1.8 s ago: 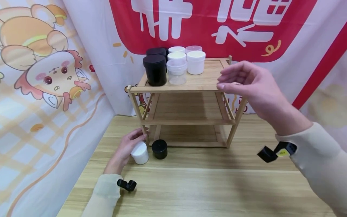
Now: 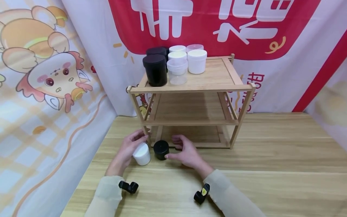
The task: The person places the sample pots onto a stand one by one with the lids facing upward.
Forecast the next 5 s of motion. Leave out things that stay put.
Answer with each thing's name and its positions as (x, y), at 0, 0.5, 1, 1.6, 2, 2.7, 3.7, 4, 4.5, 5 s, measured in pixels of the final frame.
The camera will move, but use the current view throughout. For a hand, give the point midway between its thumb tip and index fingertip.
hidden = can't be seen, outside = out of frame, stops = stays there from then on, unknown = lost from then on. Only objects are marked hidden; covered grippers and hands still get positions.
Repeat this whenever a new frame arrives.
black sample pot: (161, 150) (161, 149) (161, 149) (162, 149) (165, 150) (179, 147) (208, 124) (215, 111) (223, 77) (207, 66)
right hand: (166, 146) (161, 146) (159, 148) (160, 148) (162, 149) (178, 144) (208, 119) (216, 107) (224, 73) (208, 61)

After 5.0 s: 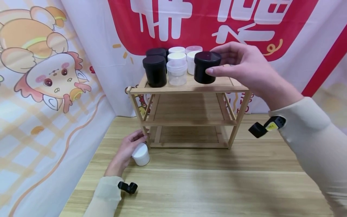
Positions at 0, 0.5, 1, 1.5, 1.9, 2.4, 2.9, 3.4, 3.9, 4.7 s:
black sample pot: (207, 68) (201, 71) stops
right hand: (207, 62) (200, 64) (197, 65) (196, 66) (196, 67) (201, 62) (219, 50) (214, 87) (187, 129) (161, 150)

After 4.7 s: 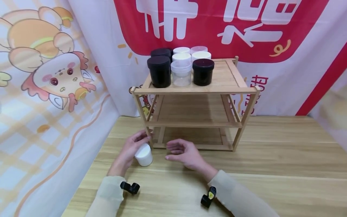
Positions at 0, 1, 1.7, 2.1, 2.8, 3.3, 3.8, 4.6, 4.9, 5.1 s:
white sample pot: (144, 155) (144, 155) (145, 155) (150, 156) (156, 157) (170, 155) (193, 146) (234, 128) (249, 109) (256, 85)
right hand: (164, 151) (146, 156) (144, 156) (149, 157) (156, 158) (170, 157) (193, 147) (234, 127) (250, 111) (257, 87)

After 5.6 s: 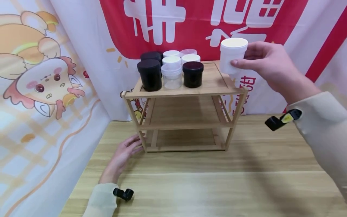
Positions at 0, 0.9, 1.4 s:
white sample pot: (233, 56) (216, 55) (212, 55)
right hand: (234, 54) (213, 53) (209, 54)

